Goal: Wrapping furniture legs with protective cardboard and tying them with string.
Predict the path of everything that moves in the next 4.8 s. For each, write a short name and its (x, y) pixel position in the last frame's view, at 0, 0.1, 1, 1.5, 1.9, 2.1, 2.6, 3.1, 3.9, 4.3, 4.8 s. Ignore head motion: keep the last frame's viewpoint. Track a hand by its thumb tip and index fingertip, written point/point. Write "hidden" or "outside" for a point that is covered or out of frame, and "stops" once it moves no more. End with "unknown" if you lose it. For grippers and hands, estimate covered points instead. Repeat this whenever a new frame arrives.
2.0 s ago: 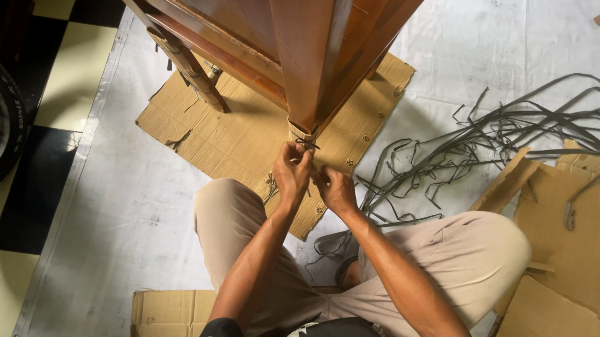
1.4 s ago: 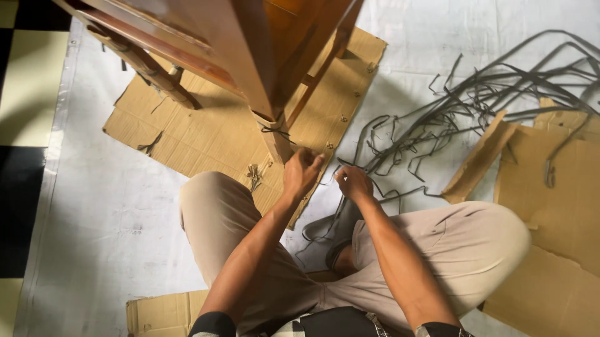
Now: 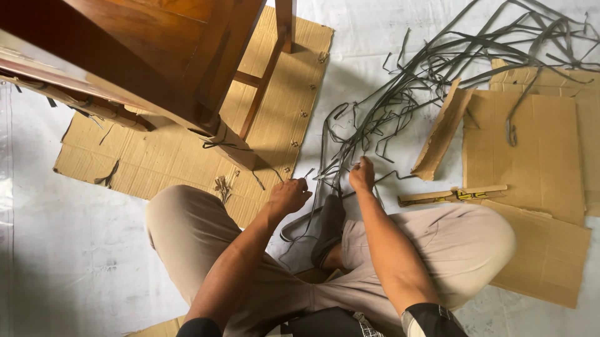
short black tie string: (307, 175) (307, 174) (292, 160) (306, 171) (306, 176) (307, 175) (306, 175) (307, 175) (279, 161) (281, 141) (226, 140)
tangled pile of black strings: (417, 84) (414, 83) (402, 90) (408, 83) (413, 82) (413, 81) (412, 82) (410, 83) (390, 92) stops
left hand: (309, 194)/(305, 192) (307, 189)/(305, 185) (292, 157)/(298, 155) (303, 175)/(307, 168) (317, 196)/(318, 191) (315, 197)/(316, 190) (315, 196)/(317, 190) (311, 190)/(313, 186) (267, 158)/(265, 160) (196, 161)/(208, 166) (192, 143)/(199, 139)
right hand: (357, 164)/(361, 158) (362, 155)/(362, 146) (297, 165)/(292, 164) (310, 166)/(311, 161) (333, 186)/(335, 182) (350, 184)/(350, 186) (358, 163)/(358, 163) (353, 159)/(352, 154) (287, 164)/(287, 166) (277, 134)/(278, 137) (226, 143)/(220, 143)

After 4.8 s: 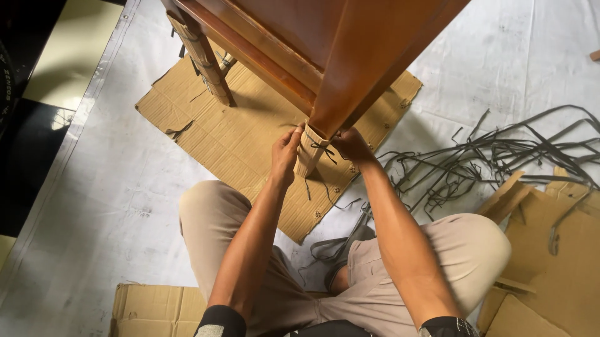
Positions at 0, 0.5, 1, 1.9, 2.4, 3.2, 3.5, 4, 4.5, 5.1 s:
short black tie string: (328, 139) (295, 131) (296, 136) (310, 157) (309, 161) (312, 165) stops
left hand: (300, 129)/(302, 127) (300, 129)/(296, 127) (286, 134)/(287, 134) (303, 157)/(302, 157) (309, 161)/(307, 161) (314, 166)/(311, 165) (317, 165)/(314, 162) (316, 177)/(314, 170) (312, 172)/(312, 170) (316, 165)/(313, 168)
right hand: (329, 141)/(323, 139) (330, 140)/(330, 144) (332, 139)/(332, 146) (323, 160)/(321, 161) (314, 167)/(312, 170) (308, 179)/(308, 188) (322, 168)/(319, 171) (312, 165)/(314, 165) (317, 170)/(318, 169) (322, 170)/(316, 166)

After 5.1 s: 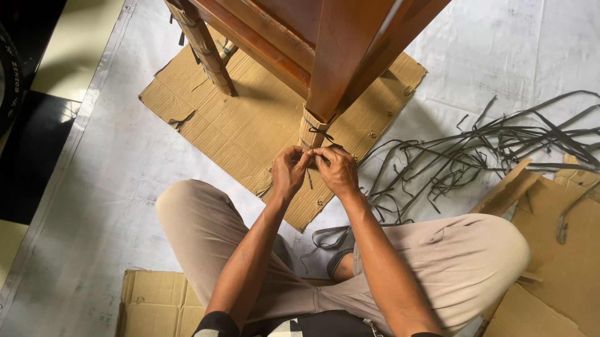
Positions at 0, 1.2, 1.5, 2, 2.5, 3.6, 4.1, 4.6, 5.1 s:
right hand: (318, 157)/(313, 153) (315, 157)/(311, 153) (318, 159)/(316, 150) (324, 151)/(327, 151) (323, 149)/(327, 150) (325, 155)/(321, 153) (326, 152)/(323, 148) (321, 159)/(321, 154) (315, 162)/(314, 160)

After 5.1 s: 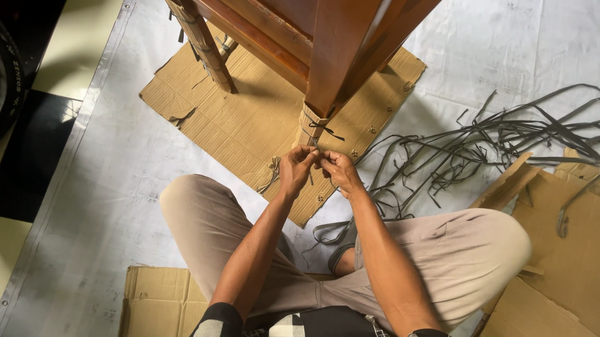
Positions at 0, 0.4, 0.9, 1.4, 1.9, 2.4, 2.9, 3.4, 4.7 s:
left hand: (318, 154)/(318, 151) (319, 158)/(319, 155) (317, 163)/(316, 153) (304, 138)/(312, 145) (317, 143)/(318, 145) (316, 143)/(318, 145) (314, 150)/(313, 140) (312, 145)/(313, 141) (322, 144)/(321, 142)
right hand: (317, 159)/(316, 156) (315, 151)/(320, 149) (320, 147)/(317, 145) (320, 147)/(317, 144) (321, 144)/(323, 143) (320, 146)/(315, 144) (320, 147)/(317, 144) (323, 146)/(325, 143) (324, 154)/(325, 154)

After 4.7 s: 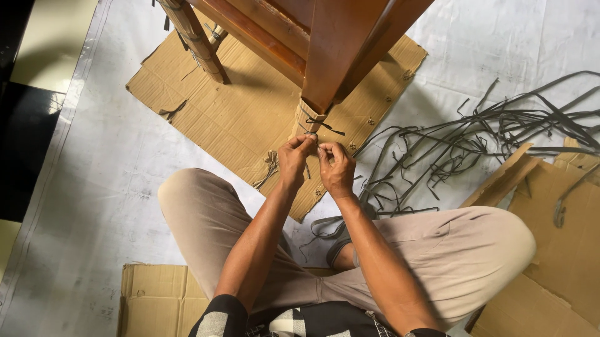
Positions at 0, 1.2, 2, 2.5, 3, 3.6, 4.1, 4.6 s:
short black tie string: hidden (383, 181) (384, 173) (385, 174) (387, 169) (344, 144) (335, 114) (321, 122)
left hand: (317, 137)/(316, 136) (375, 176)/(370, 178) (375, 177)/(373, 175) (366, 178)/(364, 175) (383, 168)/(379, 171) (322, 140)/(323, 144) (291, 113)/(291, 94) (291, 123)/(303, 93)
right hand: (319, 148)/(320, 148) (401, 178)/(401, 176) (403, 168)/(399, 161) (382, 194)/(381, 190) (399, 162)/(394, 167) (374, 150)/(368, 150) (334, 112)/(331, 110) (326, 133)/(322, 127)

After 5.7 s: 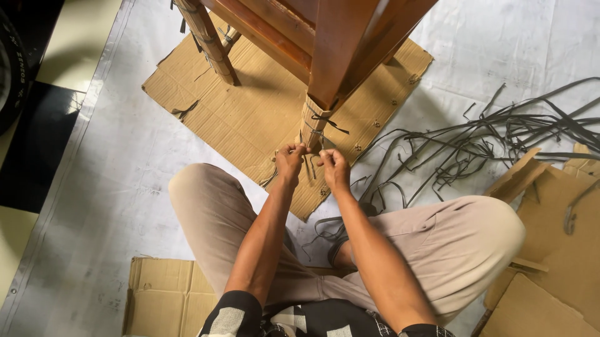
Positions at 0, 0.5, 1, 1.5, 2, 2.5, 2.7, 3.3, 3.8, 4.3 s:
left hand: (302, 145)/(304, 147) (315, 152)/(313, 154) (318, 152)/(314, 152) (312, 170)/(313, 168) (305, 147)/(304, 149) (305, 140)/(313, 150) (310, 161)/(315, 152) (301, 154)/(299, 155) (294, 149)/(292, 152) (293, 149)/(299, 147)
right hand: (320, 153)/(319, 158) (307, 168)/(306, 172) (317, 163)/(316, 156) (316, 158)/(309, 153) (314, 158)/(312, 157) (316, 156)/(314, 152) (318, 155)/(315, 152) (321, 154)/(323, 153) (329, 150)/(332, 151) (325, 157)/(320, 153)

